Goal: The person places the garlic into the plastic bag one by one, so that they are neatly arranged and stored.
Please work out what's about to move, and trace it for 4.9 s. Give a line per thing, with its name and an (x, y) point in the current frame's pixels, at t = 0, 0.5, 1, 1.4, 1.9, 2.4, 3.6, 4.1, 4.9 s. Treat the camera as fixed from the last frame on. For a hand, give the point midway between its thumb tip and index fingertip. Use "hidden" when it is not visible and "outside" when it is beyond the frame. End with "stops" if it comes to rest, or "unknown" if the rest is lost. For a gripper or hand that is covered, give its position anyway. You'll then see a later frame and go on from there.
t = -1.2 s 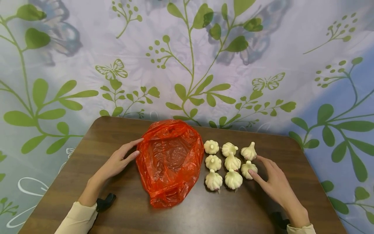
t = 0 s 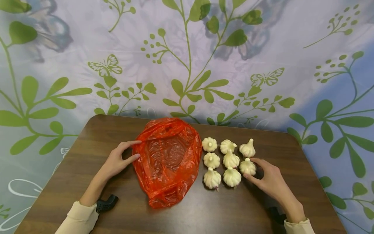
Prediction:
white garlic bulb: (247, 168) (248, 167) (251, 164) (252, 162) (249, 156) (240, 149) (206, 136) (193, 132) (168, 127)
right hand: (250, 168) (252, 167) (255, 165) (255, 162) (252, 156) (243, 149) (208, 137) (194, 133) (170, 128)

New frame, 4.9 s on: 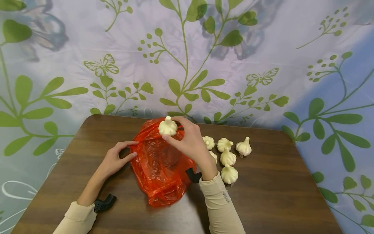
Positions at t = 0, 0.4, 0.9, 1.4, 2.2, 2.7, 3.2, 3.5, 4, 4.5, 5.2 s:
white garlic bulb: (168, 127) (164, 129) (160, 133) (159, 137) (152, 145) stops
right hand: (169, 128) (165, 129) (161, 134) (160, 138) (153, 145) (152, 146) (152, 143) (152, 142) (153, 143) (159, 145) (176, 147)

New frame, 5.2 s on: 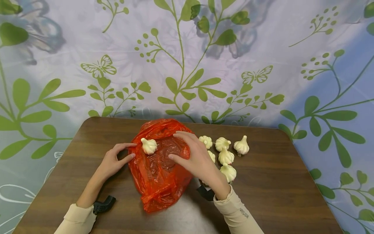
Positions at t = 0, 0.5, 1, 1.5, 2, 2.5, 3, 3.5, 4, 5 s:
right hand: (173, 146) (189, 149) (196, 151) (209, 153) (227, 153) (245, 151) (242, 154) (235, 164) (231, 171) (230, 177)

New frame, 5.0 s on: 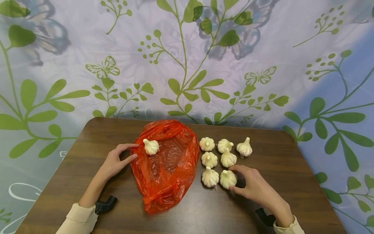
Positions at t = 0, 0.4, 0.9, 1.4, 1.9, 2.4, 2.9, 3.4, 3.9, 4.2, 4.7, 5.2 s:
white garlic bulb: (228, 179) (230, 176) (232, 168) (230, 162) (224, 157) (208, 153) (192, 152) (180, 148) (172, 143) (166, 142) (157, 153) (154, 160)
right hand: (232, 179) (234, 176) (237, 169) (236, 163) (229, 159) (213, 155) (195, 153) (184, 148) (176, 144) (169, 142) (160, 154) (156, 161)

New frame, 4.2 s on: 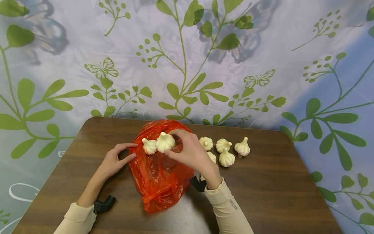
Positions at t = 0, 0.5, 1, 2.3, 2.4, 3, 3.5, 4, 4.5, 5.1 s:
white garlic bulb: (165, 143) (156, 154) (154, 160) stops
right hand: (169, 144) (159, 155) (155, 161) (155, 161) (155, 161) (161, 163) (169, 163) (177, 163) (199, 164) (224, 165)

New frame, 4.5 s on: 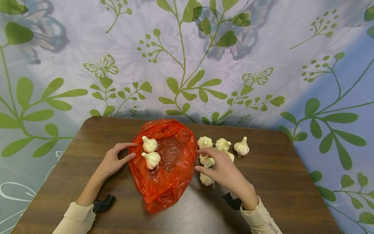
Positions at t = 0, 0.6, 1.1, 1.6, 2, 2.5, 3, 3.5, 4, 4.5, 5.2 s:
white garlic bulb: (207, 178) (207, 178) (207, 178) (207, 176) (206, 177) (206, 178) (207, 173) (209, 163) (205, 162) (196, 159) (184, 157)
right hand: (199, 161) (223, 162) (215, 170) (211, 178) (211, 179) (210, 180) (209, 175) (213, 165) (209, 164) (199, 162) (186, 160)

